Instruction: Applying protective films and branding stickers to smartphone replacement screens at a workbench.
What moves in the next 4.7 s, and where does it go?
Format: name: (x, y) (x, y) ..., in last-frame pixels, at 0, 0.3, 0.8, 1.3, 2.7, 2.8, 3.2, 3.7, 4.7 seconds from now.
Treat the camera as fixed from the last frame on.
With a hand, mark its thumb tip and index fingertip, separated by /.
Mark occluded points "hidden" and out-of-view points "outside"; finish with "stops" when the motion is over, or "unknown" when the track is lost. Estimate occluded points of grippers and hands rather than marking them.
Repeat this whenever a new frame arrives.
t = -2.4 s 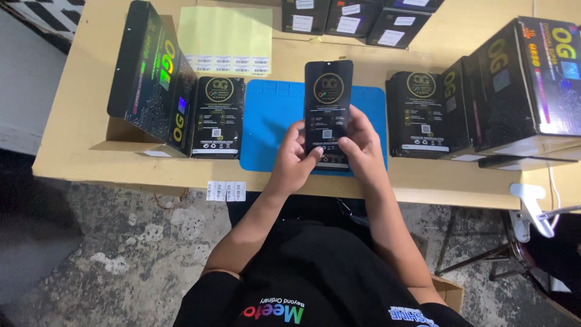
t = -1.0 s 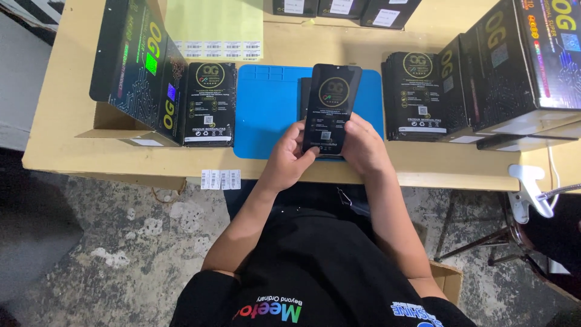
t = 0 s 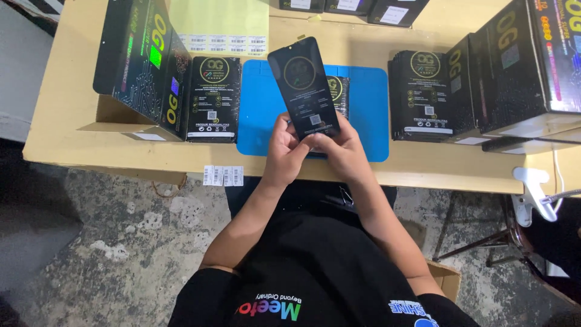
phone screen with printed black film: (304, 89) (310, 92) (307, 90) (319, 96) (351, 124) (352, 124) (350, 121) (330, 156) (323, 161)
left hand: (316, 133)/(306, 114) (316, 134)/(310, 116) (313, 134)/(305, 116) (315, 139)/(310, 121) (329, 159)/(333, 140) (329, 158)/(332, 140) (330, 159)/(330, 141) (325, 146)/(318, 106) (307, 134)/(311, 120)
right hand: (315, 133)/(315, 117) (322, 120)/(318, 115) (349, 114)/(320, 113) (341, 122)/(323, 115) (382, 105)/(358, 109) (388, 99)/(356, 103) (358, 122)/(358, 97) (336, 151)/(329, 131) (331, 160)/(323, 139)

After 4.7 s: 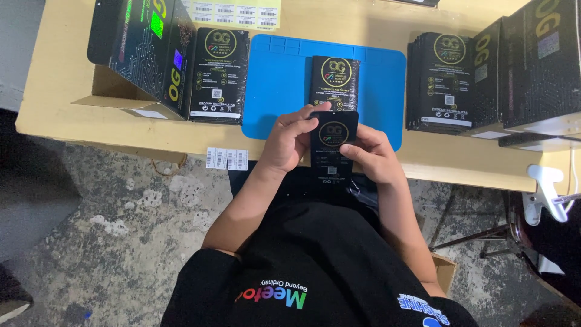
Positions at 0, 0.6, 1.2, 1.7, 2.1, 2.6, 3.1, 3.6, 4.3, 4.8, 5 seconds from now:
phone screen with printed black film: (333, 149) (334, 148) (349, 130) (350, 107) (268, 89) (184, 95) (181, 100) (328, 99) (333, 105) stops
small white barcode sticker: (242, 160) (242, 160) (242, 160) (242, 160) (244, 159) (246, 158) (248, 157) (420, 118) (328, 116) stops
left hand: (318, 119)/(323, 104) (324, 124)/(325, 101) (327, 129)/(323, 90) (341, 143)/(346, 104) (275, 141)/(267, 95) (222, 150)/(199, 99) (210, 164)/(207, 118) (317, 152)/(311, 89) (314, 155)/(327, 97) (318, 153)/(327, 102) (314, 152)/(329, 111)
right hand: (341, 148)/(334, 125) (342, 147)/(336, 124) (360, 132)/(364, 108) (345, 131)/(383, 83) (337, 183)/(323, 149) (272, 192)/(251, 166) (291, 167)/(251, 159) (443, 126)/(428, 134) (321, 113)/(346, 129) (317, 114)/(343, 124) (321, 120)/(353, 121)

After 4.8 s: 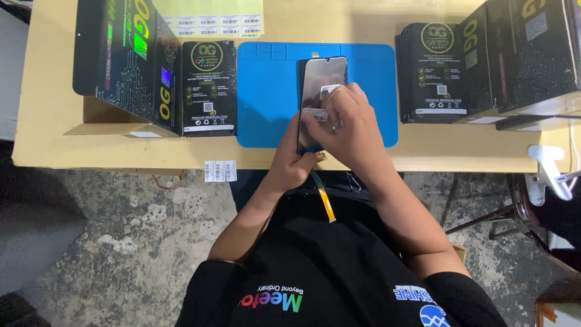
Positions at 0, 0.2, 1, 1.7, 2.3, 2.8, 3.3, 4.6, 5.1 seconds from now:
phone screen with printed black film: (321, 104) (321, 106) (320, 116) (310, 104) (367, 109) (420, 110) (451, 114) (459, 114) (405, 121)
black OG packaging sleeve: (300, 91) (300, 91) (300, 91) (300, 91) (300, 91) (300, 91) (337, 107) (352, 155) (356, 139)
left hand: (312, 154)/(316, 102) (308, 153)/(319, 111) (307, 161)/(303, 116) (302, 148)/(309, 108) (363, 160)/(356, 110) (383, 151)/(376, 89) (336, 148)/(347, 121) (356, 182)/(383, 122) (365, 163)/(373, 103)
right hand: (307, 115)/(333, 122) (311, 121)/(344, 119) (319, 123)/(401, 45) (392, 188)/(352, 162) (417, 155)/(380, 117) (402, 139)/(402, 122) (437, 143)/(440, 124) (434, 144)/(438, 128) (405, 148)/(392, 132)

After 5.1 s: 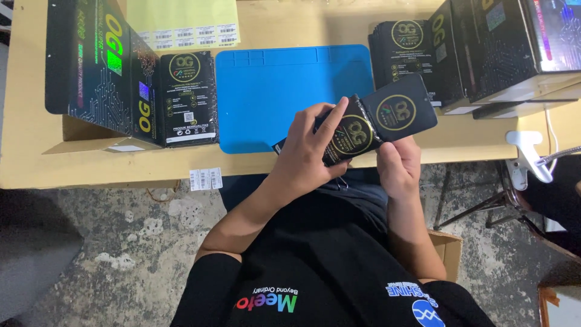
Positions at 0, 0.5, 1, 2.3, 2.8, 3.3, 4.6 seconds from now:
black OG packaging sleeve: (330, 136) (335, 138) (346, 115) (409, 65) stops
black OG packaging sleeve: (188, 98) (188, 98) (188, 98) (188, 98) (188, 98) (214, 104) (325, 137)
left hand: (348, 160)/(346, 101) (354, 162)/(344, 98) (367, 144)/(319, 69) (388, 130)/(397, 115) (288, 139)/(283, 115) (234, 132)/(211, 125) (314, 148)/(326, 127)
right hand: (384, 142)/(370, 127) (381, 153)/(377, 120) (327, 180)/(324, 137) (423, 116)/(433, 86) (358, 142)/(356, 115) (339, 146)/(330, 128) (349, 156)/(346, 154)

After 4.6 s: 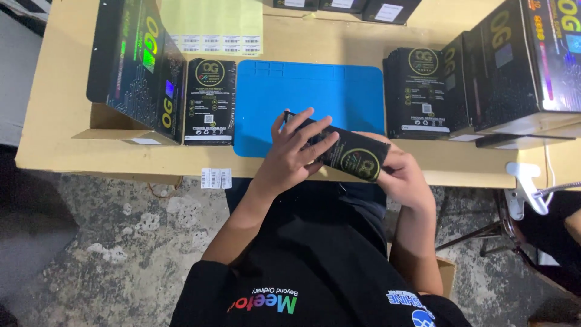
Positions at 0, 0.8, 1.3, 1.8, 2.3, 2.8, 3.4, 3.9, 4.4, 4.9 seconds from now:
black OG packaging sleeve: (336, 148) (338, 126) stops
phone screen with gray back and orange cable: hidden (378, 165) (318, 113) (308, 113) (311, 115) (308, 114) (305, 110) (302, 110) (301, 110) (310, 114)
left hand: (325, 158)/(341, 139) (312, 163)/(350, 145) (308, 161)/(307, 106) (302, 169)/(295, 108) (303, 168)/(302, 105) (303, 164)/(299, 101) (306, 158)/(294, 102) (305, 155)/(291, 102) (304, 155)/(294, 102) (309, 164)/(292, 114)
right hand: (359, 168)/(356, 166) (420, 155)/(410, 151) (358, 157)/(355, 148) (333, 193)/(312, 161) (334, 186)/(314, 165) (334, 183)/(316, 162) (337, 182)/(314, 162) (324, 201)/(305, 189) (326, 216)/(316, 194) (320, 178)/(316, 158)

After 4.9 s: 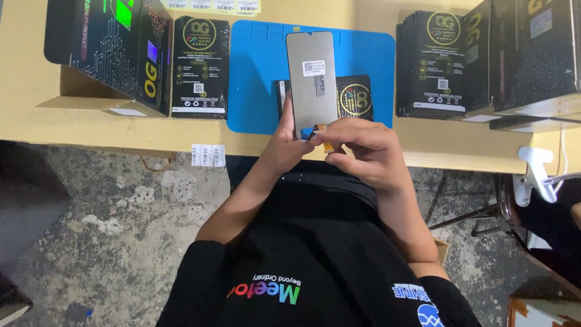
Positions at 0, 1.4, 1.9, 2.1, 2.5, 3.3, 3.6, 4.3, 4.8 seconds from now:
phone screen with gray back and orange cable: (312, 84) (308, 83) (305, 81) (305, 81) (306, 82) (306, 80) (308, 79) (303, 76) (320, 87)
left hand: (308, 141)/(291, 84) (310, 122)/(300, 79) (308, 121)/(294, 80) (308, 121)/(292, 80) (307, 122)/(293, 82) (310, 122)/(296, 76) (312, 125)/(296, 77) (310, 124)/(298, 74) (315, 139)/(313, 82)
right hand: (321, 158)/(317, 136) (320, 124)/(329, 80) (301, 132)/(335, 72) (304, 134)/(337, 73) (313, 134)/(344, 74) (298, 140)/(336, 77) (303, 137)/(343, 77) (318, 135)/(325, 114) (335, 140)/(327, 142)

